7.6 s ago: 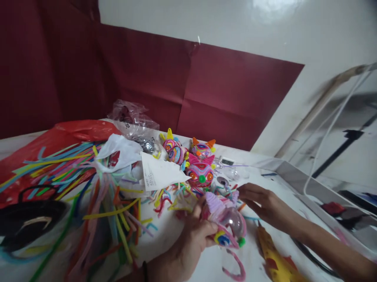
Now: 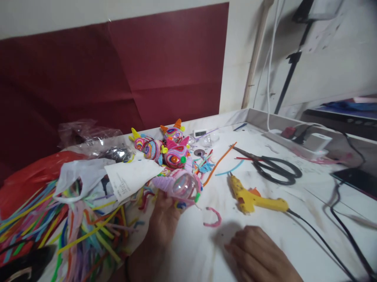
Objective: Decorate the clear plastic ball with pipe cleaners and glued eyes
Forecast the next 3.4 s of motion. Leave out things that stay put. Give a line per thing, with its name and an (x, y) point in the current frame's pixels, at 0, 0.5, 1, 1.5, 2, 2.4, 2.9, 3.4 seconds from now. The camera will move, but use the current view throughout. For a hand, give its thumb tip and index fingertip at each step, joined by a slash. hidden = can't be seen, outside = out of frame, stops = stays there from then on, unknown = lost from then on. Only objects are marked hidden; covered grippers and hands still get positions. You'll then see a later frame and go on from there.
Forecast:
clear plastic ball decorated with pipe cleaners: (181, 189) (172, 182) (177, 184) (176, 184) (173, 187) (173, 187) (174, 187) (180, 184)
short light blue pipe cleaner: (230, 170) (230, 170) (219, 165) (206, 159) (193, 153) (166, 168) (178, 179) (218, 171)
left hand: (172, 197)/(170, 198) (164, 189)/(163, 183) (168, 191)/(163, 173) (170, 197)/(161, 177) (164, 197)/(161, 178) (167, 197)/(161, 175) (169, 196)/(165, 176) (176, 188)/(169, 170)
right hand: (238, 255)/(226, 253) (246, 177)/(239, 181) (216, 177)/(212, 171) (219, 172)/(220, 174) (199, 156)/(201, 156) (178, 182)/(172, 189) (187, 173)/(183, 178) (228, 170)/(220, 173)

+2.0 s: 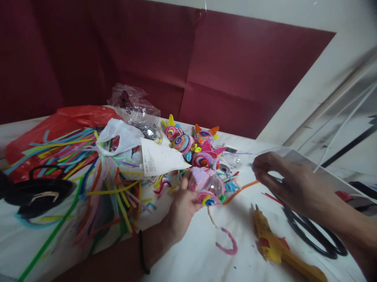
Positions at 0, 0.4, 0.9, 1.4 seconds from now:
clear plastic ball decorated with pipe cleaners: (209, 187) (208, 187) (209, 188) (219, 188)
short light blue pipe cleaner: (252, 165) (222, 167) (229, 183) (259, 195)
left hand: (199, 193)/(196, 172) (201, 195)/(196, 169) (204, 194)/(199, 172) (217, 191)/(208, 169)
right hand: (255, 171)/(257, 172) (225, 186)/(215, 190) (238, 182)/(230, 184) (269, 200)/(256, 197)

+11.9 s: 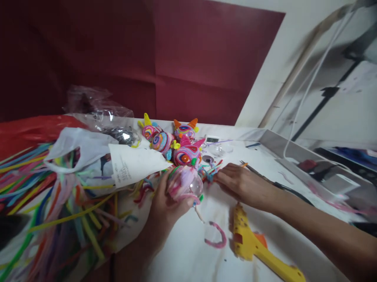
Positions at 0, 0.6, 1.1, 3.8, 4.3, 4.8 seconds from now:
orange pipe cleaner: (243, 165) (242, 171) (234, 170) (196, 189) stops
left hand: (194, 196)/(177, 168) (197, 200)/(178, 171) (197, 202)/(179, 171) (185, 198)/(176, 172) (187, 194)/(179, 170) (184, 197)/(183, 174)
right hand: (217, 183)/(213, 188) (206, 188)/(200, 193) (204, 192)/(200, 195) (210, 184)/(208, 184) (215, 188)/(213, 183) (216, 190)/(221, 184)

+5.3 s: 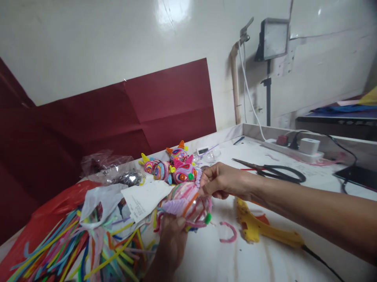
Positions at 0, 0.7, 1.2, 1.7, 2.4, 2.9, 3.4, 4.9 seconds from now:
clear plastic ball decorated with pipe cleaners: (190, 205) (194, 207) (192, 206) (192, 207) (192, 207) hidden hidden (201, 214)
orange pipe cleaner: (194, 200) (199, 198) (197, 196) (198, 194) (199, 193) (249, 187) (264, 200) (200, 200)
left hand: (183, 216)/(179, 188) (185, 216)/(179, 193) (182, 216)/(181, 199) (182, 216)/(178, 202) (181, 214)/(180, 193) unknown
right hand: (199, 197)/(205, 191) (200, 198)/(208, 191) (200, 197)/(207, 192) (197, 193)/(207, 192) (207, 191)/(208, 197) (207, 194)/(205, 200) (219, 207)/(210, 208) (211, 228)/(206, 201)

